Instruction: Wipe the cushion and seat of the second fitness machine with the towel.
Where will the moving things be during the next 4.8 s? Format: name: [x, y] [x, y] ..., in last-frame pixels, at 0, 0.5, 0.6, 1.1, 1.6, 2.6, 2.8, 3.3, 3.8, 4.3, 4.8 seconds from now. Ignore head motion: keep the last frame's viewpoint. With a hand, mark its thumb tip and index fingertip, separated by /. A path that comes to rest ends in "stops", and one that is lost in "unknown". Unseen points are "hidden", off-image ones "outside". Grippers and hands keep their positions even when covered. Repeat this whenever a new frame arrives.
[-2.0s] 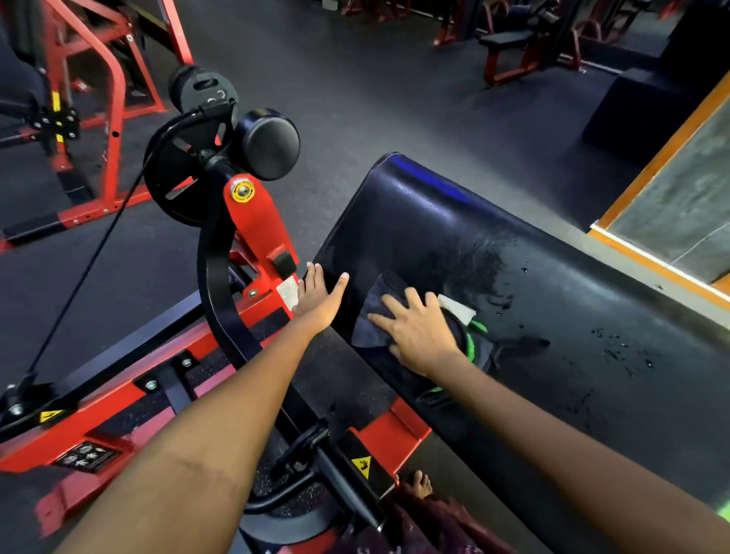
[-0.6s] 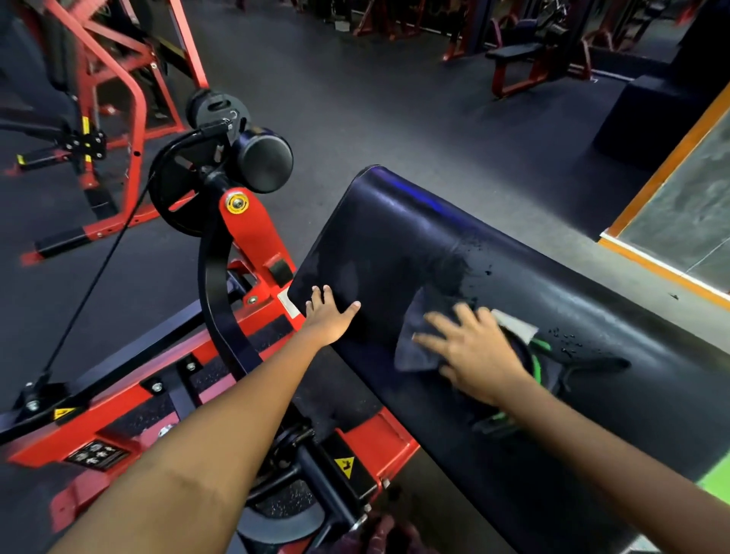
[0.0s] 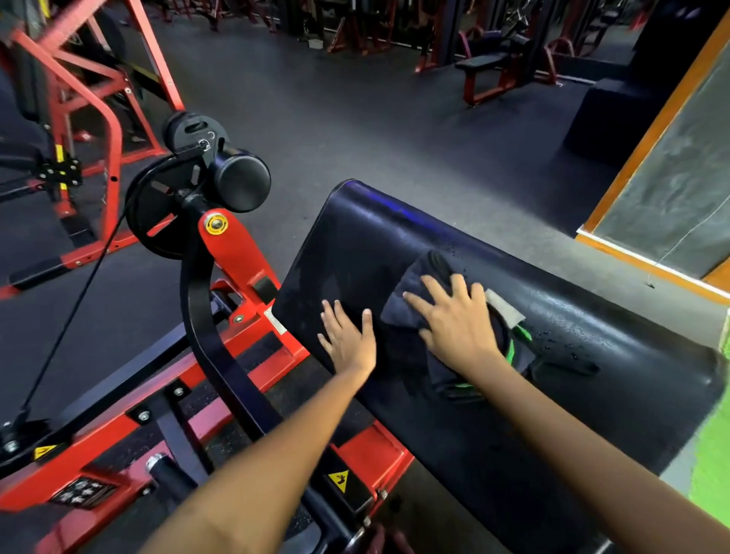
dark grey towel with green lining: [456, 328] [411, 307] [412, 296] [406, 273] [467, 290] [467, 407] [432, 439] [441, 430] [480, 399] [517, 420] [591, 480]
left hand: [365, 311]/[333, 300] [359, 308]/[324, 317] [360, 308]/[325, 316] [359, 313]/[329, 319] [355, 322]/[334, 314] [366, 326]/[332, 312] [366, 326]/[332, 311] [368, 325]/[334, 312] [367, 334]/[332, 315] [385, 373]/[353, 359] [435, 440]/[399, 418]
right hand: [427, 341]/[415, 302] [376, 308]/[359, 280] [376, 297]/[358, 274] [374, 273]/[355, 253] [439, 295]/[434, 255] [434, 434]/[419, 384] [392, 453]/[374, 413] [411, 453]/[391, 411] [459, 433]/[425, 395] [497, 453]/[457, 426] [553, 521]/[500, 508]

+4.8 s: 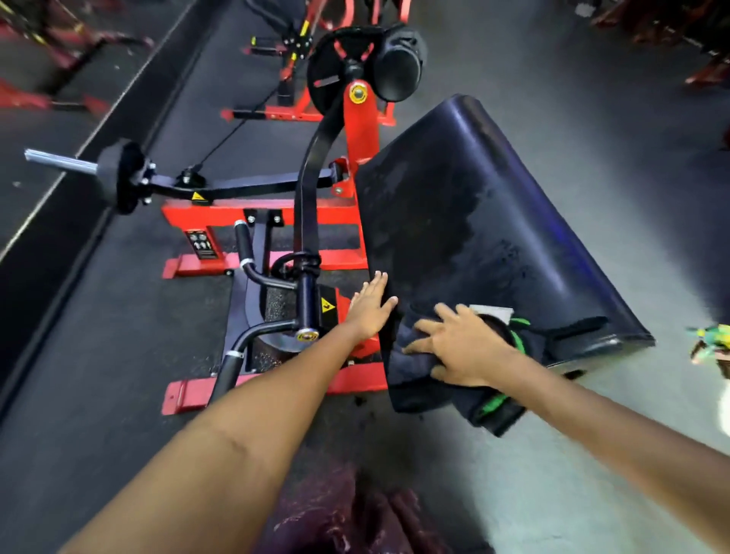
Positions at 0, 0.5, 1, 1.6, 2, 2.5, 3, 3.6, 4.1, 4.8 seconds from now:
dark grey towel with green lining: [468, 360] [476, 376] [467, 351] [452, 371] [480, 323] [454, 312] [430, 267] [434, 295] [432, 309] [417, 288]
left hand: [394, 297]/[382, 273] [395, 311]/[382, 284] [395, 317]/[383, 288] [391, 316]/[384, 289] [396, 327]/[378, 306] [402, 351]/[374, 340] [400, 338]/[375, 333] [411, 339]/[361, 341] [396, 346]/[354, 347] [399, 348]/[354, 346]
right hand: [419, 357]/[394, 332] [422, 372]/[397, 349] [416, 346]/[394, 320] [429, 410]/[398, 386] [431, 332]/[398, 312] [412, 325]/[379, 314] [403, 283]/[376, 274] [403, 334]/[379, 323] [405, 347]/[377, 341] [390, 315]/[370, 304]

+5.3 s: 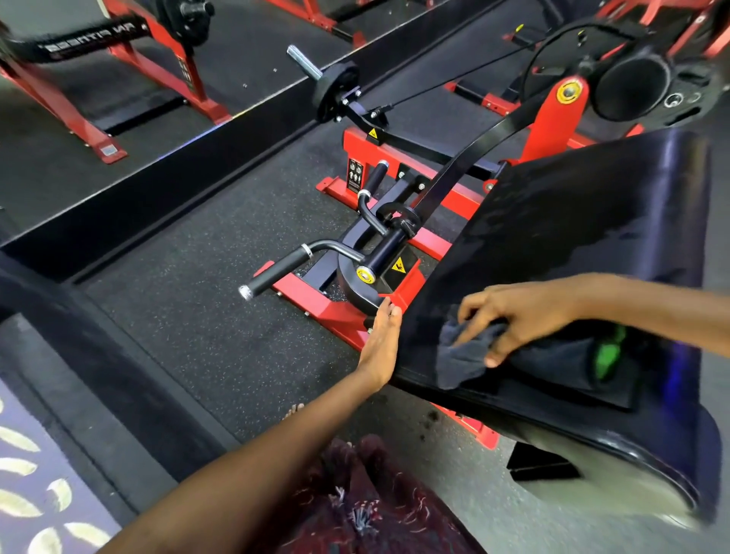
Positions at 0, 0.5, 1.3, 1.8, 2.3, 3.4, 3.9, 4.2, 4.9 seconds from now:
dark grey towel with green lining: [530, 348] [518, 361] [632, 344] [657, 314] [642, 297] [609, 245] [569, 225] [540, 217] [586, 219]
left hand: [403, 302]/[390, 298] [424, 326]/[400, 302] [431, 317]/[413, 289] [477, 293]/[456, 267] [479, 264]/[462, 251] [499, 241]/[481, 220] [503, 236]/[478, 216] [503, 234]/[479, 214] [502, 238]/[473, 220]
right hand: [481, 367]/[448, 348] [461, 376]/[435, 359] [552, 355]/[508, 318] [577, 310]/[546, 279] [566, 293]/[537, 265] [542, 246]/[526, 231] [519, 222]/[511, 207] [495, 221]/[489, 210] [544, 209]/[538, 193]

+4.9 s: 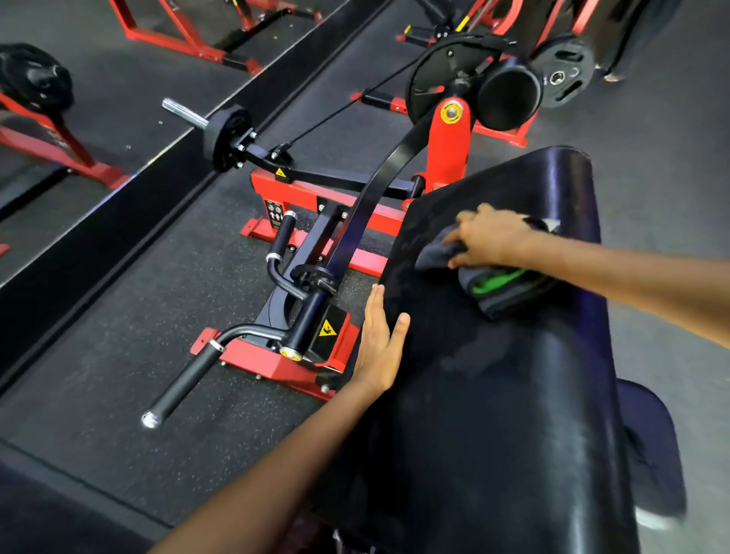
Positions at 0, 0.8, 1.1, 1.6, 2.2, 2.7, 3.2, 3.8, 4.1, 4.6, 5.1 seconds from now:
dark grey towel with green lining: [490, 265] [534, 387] [561, 329] [576, 254] [576, 257] [578, 223] [588, 374] [608, 459] outside outside [627, 536]
left hand: [408, 312]/[379, 287] [419, 316]/[400, 298] [447, 267]/[429, 256] [466, 277]/[448, 259] [463, 289]/[460, 278] [548, 320]/[510, 288] [515, 348]/[474, 336] [541, 514]/[547, 491] outside/[580, 508] outside/[596, 487] [641, 496]/[551, 465]
right hand: [447, 263]/[439, 242] [467, 377]/[443, 338] [511, 301]/[502, 262] [541, 224]/[550, 194] [553, 233]/[556, 207] [570, 195]/[568, 175] [576, 345]/[571, 304] [596, 443]/[579, 388] outside/[621, 553] outside/[639, 506] [608, 539]/[625, 487]

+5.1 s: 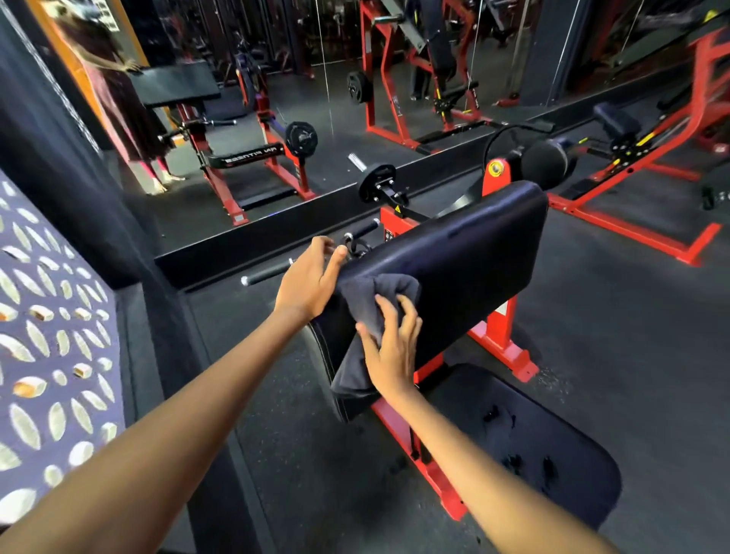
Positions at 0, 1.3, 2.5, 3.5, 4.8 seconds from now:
dark grey towel with green lining: [372, 331] [366, 383] [414, 307] [431, 299] [447, 315]
left hand: [344, 246]/[334, 247] [341, 313]/[337, 288] [415, 251]/[427, 245] [426, 246]/[446, 225] [443, 241]/[452, 229]
right hand: [359, 323]/[377, 296] [393, 350]/[408, 367] [423, 279]/[450, 276] [444, 272]/[467, 268] [464, 289]/[484, 289]

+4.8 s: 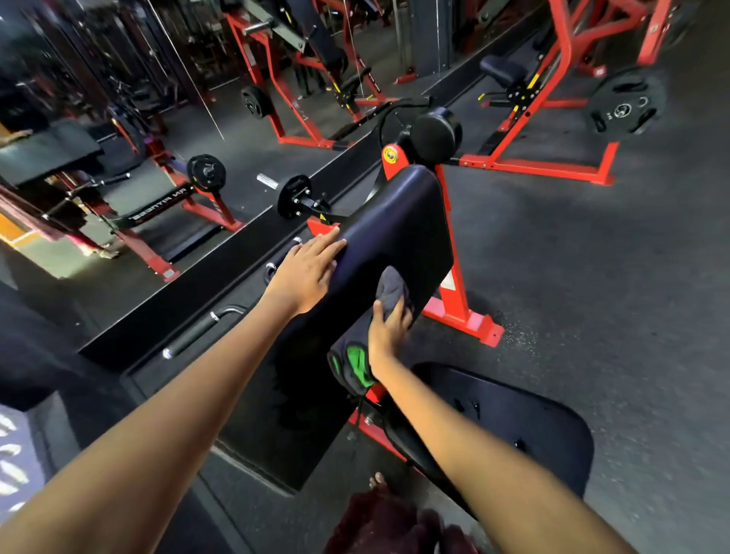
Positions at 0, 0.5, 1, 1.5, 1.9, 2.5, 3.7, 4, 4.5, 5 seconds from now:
dark grey towel with green lining: [371, 334] [378, 330] [387, 308] [400, 272] [406, 268] [414, 236] [427, 259] [421, 256] [419, 275] [420, 291]
left hand: [332, 263]/[341, 244] [367, 239]/[371, 219] [378, 218]/[376, 204] [381, 207]/[377, 198] [385, 207]/[379, 206] [408, 195]/[394, 190] [416, 211]/[409, 187] [424, 225]/[420, 203] [410, 231]/[419, 199] [408, 231]/[417, 200]
right hand: [378, 301]/[400, 292] [384, 298]/[405, 292] [400, 276]/[419, 271] [404, 242]/[424, 229] [405, 239]/[423, 225] [418, 199]/[435, 186] [434, 234]/[450, 233] [420, 235]/[437, 225] [422, 254]/[439, 248] [425, 271]/[442, 267]

